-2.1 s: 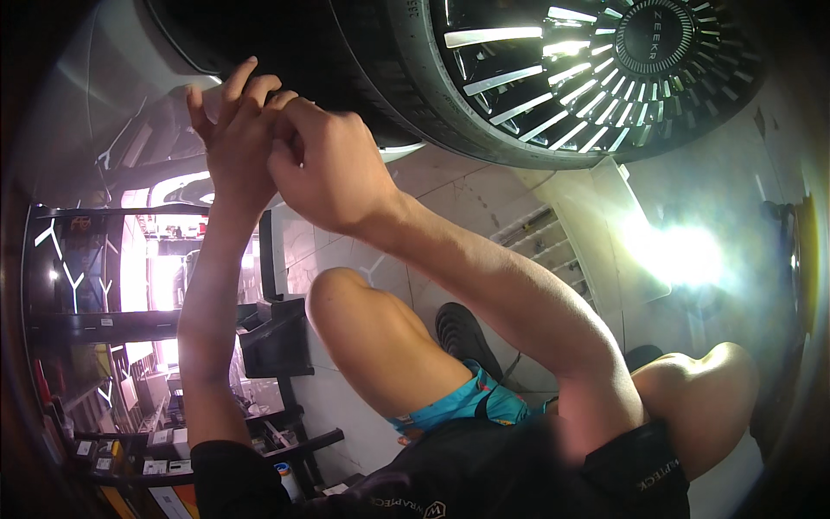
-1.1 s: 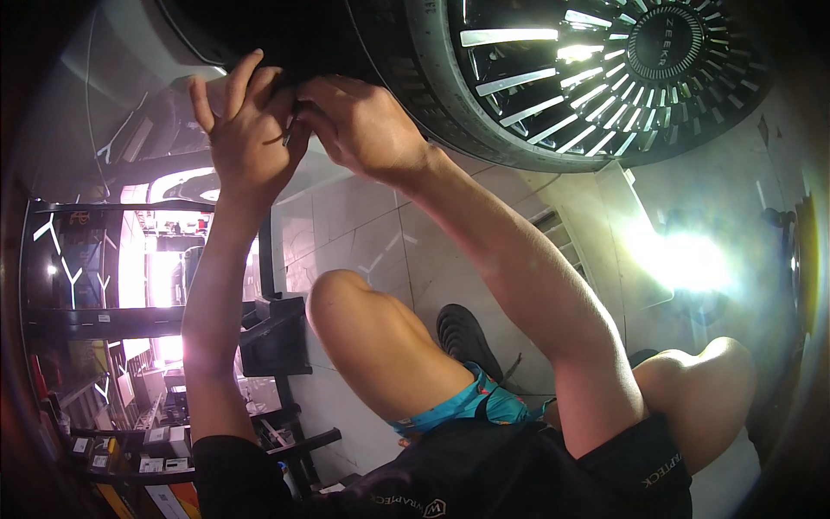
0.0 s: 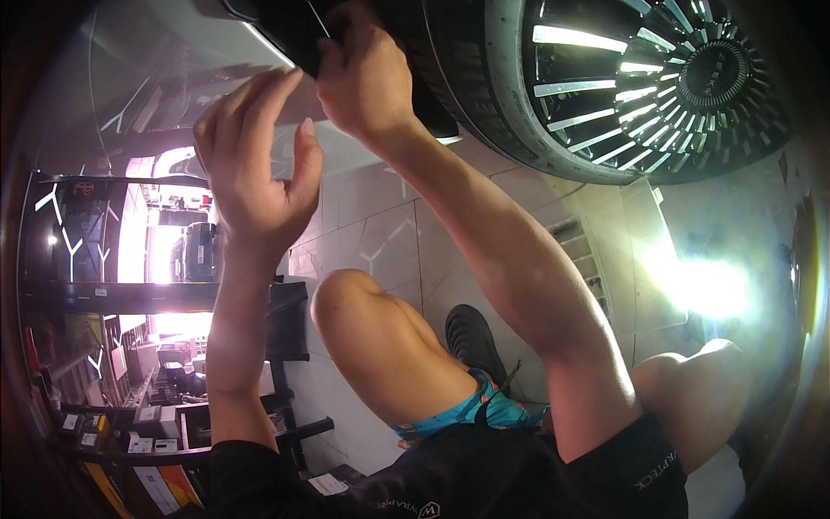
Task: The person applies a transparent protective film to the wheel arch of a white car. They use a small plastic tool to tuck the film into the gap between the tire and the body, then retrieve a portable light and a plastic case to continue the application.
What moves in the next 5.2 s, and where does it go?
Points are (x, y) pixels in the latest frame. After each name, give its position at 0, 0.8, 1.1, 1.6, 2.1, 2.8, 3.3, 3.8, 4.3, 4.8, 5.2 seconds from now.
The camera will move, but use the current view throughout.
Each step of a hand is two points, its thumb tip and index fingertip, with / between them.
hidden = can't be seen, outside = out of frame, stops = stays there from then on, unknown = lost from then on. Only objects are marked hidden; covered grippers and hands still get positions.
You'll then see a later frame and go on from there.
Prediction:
small metal hex key: (319, 22) hidden hidden (345, 66) (356, 85) (343, 105) (339, 106) (329, 108) (305, 78) (313, 29) (330, 38)
left hand: (302, 125)/(305, 68) (322, 92)/(327, 77) (323, 86)/(327, 65) (336, 76)/(327, 68) (336, 72)/(327, 73) (320, 79)/(341, 56) (322, 142)/(334, 113) (315, 131)/(322, 115) (301, 89)/(297, 71) (302, 96)/(309, 77) (318, 94)/(302, 76)
right hand: (325, 48)/(331, 17) (335, 48)/(319, 36) (337, 40)/(323, 24) (364, 62)/(360, 52) (373, 117)/(384, 113) (345, 150)/(363, 148) (331, 147)/(348, 161) (353, 90)/(337, 67) (340, 79)/(338, 74) (326, 83)/(330, 83) (319, 90)/(321, 86)

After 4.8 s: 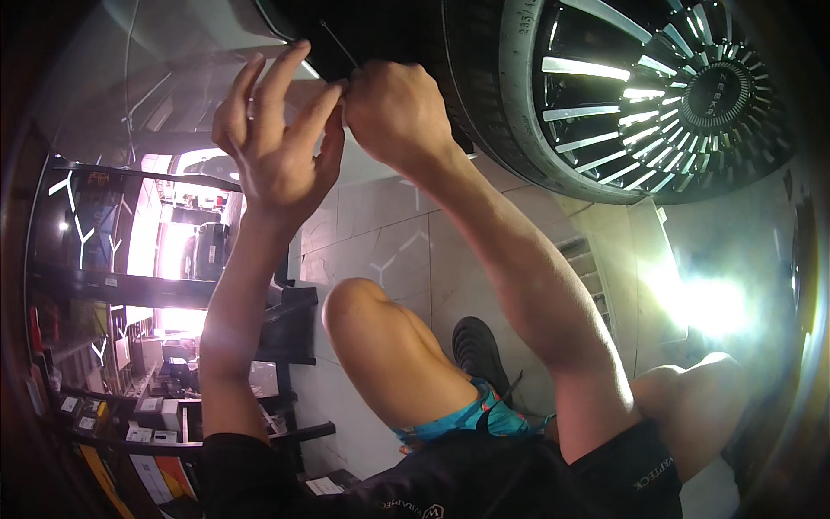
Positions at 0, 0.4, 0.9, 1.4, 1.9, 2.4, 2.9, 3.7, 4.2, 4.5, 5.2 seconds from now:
small metal hex key: (341, 47) (356, 56) (374, 68) (389, 140) (382, 137) (416, 213) (420, 199) hidden hidden hidden (414, 125)
left hand: (331, 112)/(338, 94) (344, 109)/(331, 92) (341, 118)/(352, 90) (389, 149)/(389, 118) (385, 168)/(386, 137) (431, 213)/(426, 206) (431, 208)/(423, 203) (435, 214)/(436, 194) (431, 211)/(428, 198) (424, 178)/(428, 174) (418, 157)/(434, 152)
right hand: (351, 99)/(355, 99) (344, 105)/(346, 100) (376, 91)/(372, 107) (397, 119)/(386, 110) (389, 105)/(379, 120) (388, 98)/(384, 90) (392, 95)/(378, 91) (382, 91)/(372, 84) (382, 92)/(373, 87) (396, 89)/(392, 86) (395, 80)/(398, 80)

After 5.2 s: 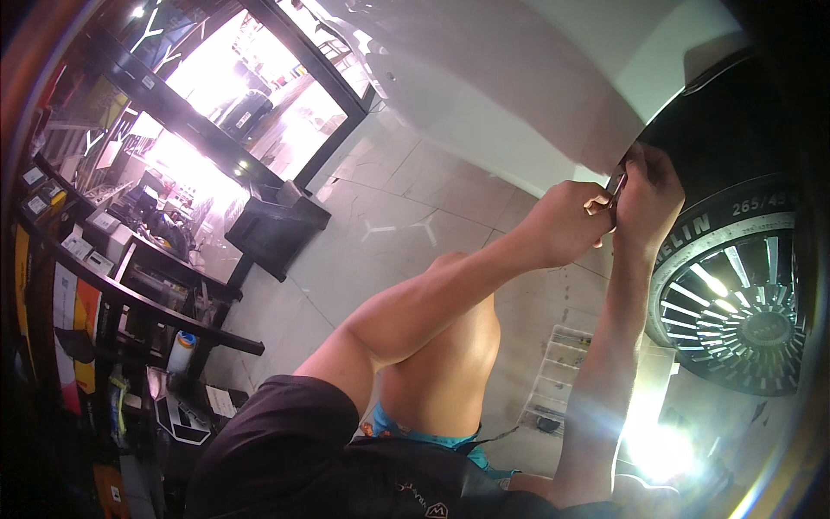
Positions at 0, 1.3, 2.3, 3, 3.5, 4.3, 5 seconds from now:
small metal hex key: (617, 188) (640, 111) hidden hidden hidden hidden hidden
left hand: (608, 216)/(609, 218) (647, 101)/(647, 78) (617, 109)/(625, 84) (617, 159)/(647, 138) (616, 149)/(639, 132) (628, 147)/(625, 123) (621, 136)/(625, 128)
right hand: (633, 146)/(629, 145) (628, 127)/(621, 139) (622, 121)/(604, 135) (620, 120)/(603, 117) (617, 124)/(601, 112) (598, 116)/(618, 99) (610, 130)/(622, 110)

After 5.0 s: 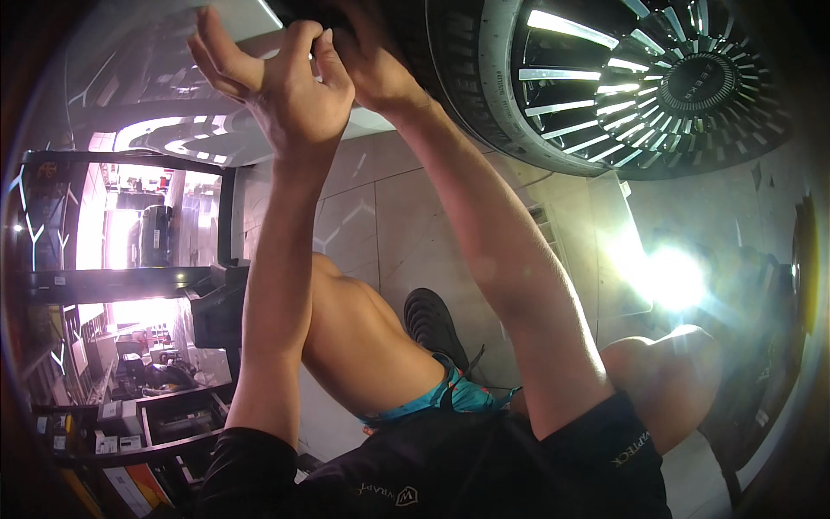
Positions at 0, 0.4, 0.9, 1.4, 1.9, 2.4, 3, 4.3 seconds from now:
small metal hex key: hidden hidden hidden (333, 49) (330, 52) outside (324, 45) (325, 34)
left hand: (328, 37)/(319, 29) (329, 38)/(321, 32) (323, 43)/(319, 31) (310, 58)/(327, 31) (291, 63)/(286, 20) (220, 76)/(207, 52) (259, 61)/(259, 36) (287, 64)/(260, 36)
right hand: (333, 38)/(330, 12) (349, 69)/(351, 38) (338, 114)/(361, 58) (340, 134)/(364, 76) (334, 131)/(352, 110) (309, 51)/(312, 47) (344, 47)/(330, 41) (331, 37)/(321, 31)

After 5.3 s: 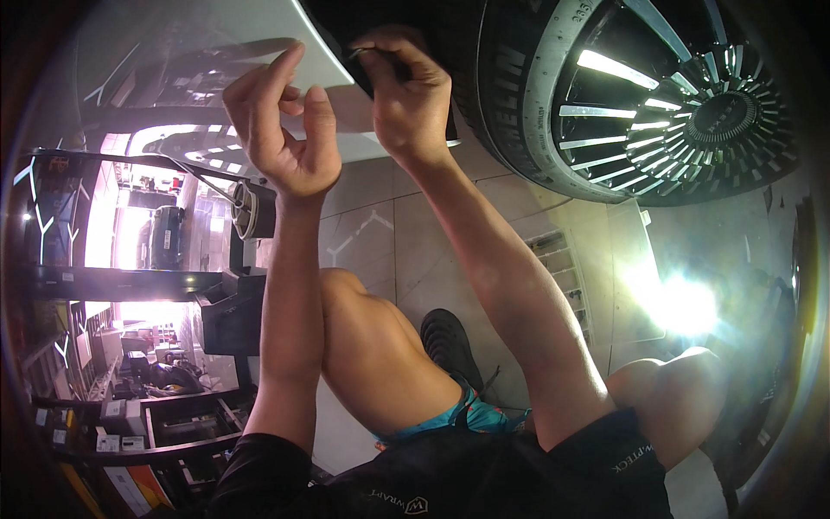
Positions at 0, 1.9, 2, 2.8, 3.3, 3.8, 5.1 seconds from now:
small metal hex key: (362, 51) (289, 152) (305, 145) hidden hidden hidden hidden
clear plastic compartment case: (555, 275) (555, 275) (555, 275) (539, 288) (546, 287) (535, 285) (533, 279)
left hand: (320, 86)/(298, 50) (280, 92)/(274, 69) (289, 92)/(286, 68) (502, 261)/(505, 250) (496, 249)/(501, 235) (485, 232)/(476, 241) (500, 332)/(485, 348)
right hand: (367, 54)/(356, 49) (289, 164)/(307, 153) (313, 153)/(332, 143) (554, 296)/(544, 289) (635, 238)/(637, 216) (534, 314)/(555, 282) (564, 307)/(570, 306)

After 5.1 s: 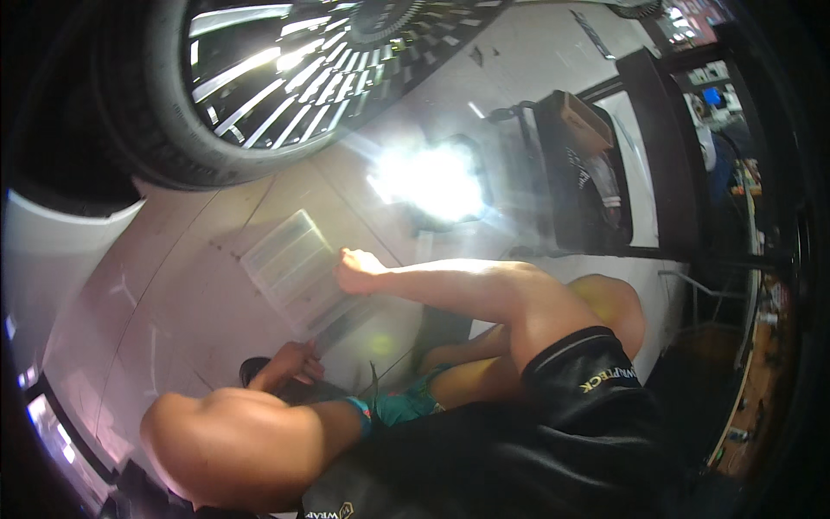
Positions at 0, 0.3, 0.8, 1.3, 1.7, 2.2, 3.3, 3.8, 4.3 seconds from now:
clear plastic compartment case: (298, 276) (296, 277) (285, 274) (297, 290) (334, 270) (518, 307) hidden hidden hidden
portable LED work light: (437, 182) (437, 182) (437, 182) (440, 182) (430, 190) (580, 221) (580, 221) hidden hidden
black mesh utility cart: (622, 169) (622, 169) (622, 169) (622, 169) (622, 169) (622, 169) (616, 165) (613, 185) (624, 225)
left hand: (313, 340)/(317, 363) (309, 334)/(307, 354) (265, 306)/(274, 304) (275, 321)/(274, 293) (276, 302)/(292, 268) (276, 409)/(343, 314) unknown
right hand: (343, 276)/(347, 270) (330, 273)/(340, 262) (321, 287)/(328, 265) (438, 156)/(434, 151) (436, 156)/(440, 160) (535, 154)/(504, 182) (752, 274)/(750, 267) (723, 298)/(722, 292) (695, 406)/(699, 385)

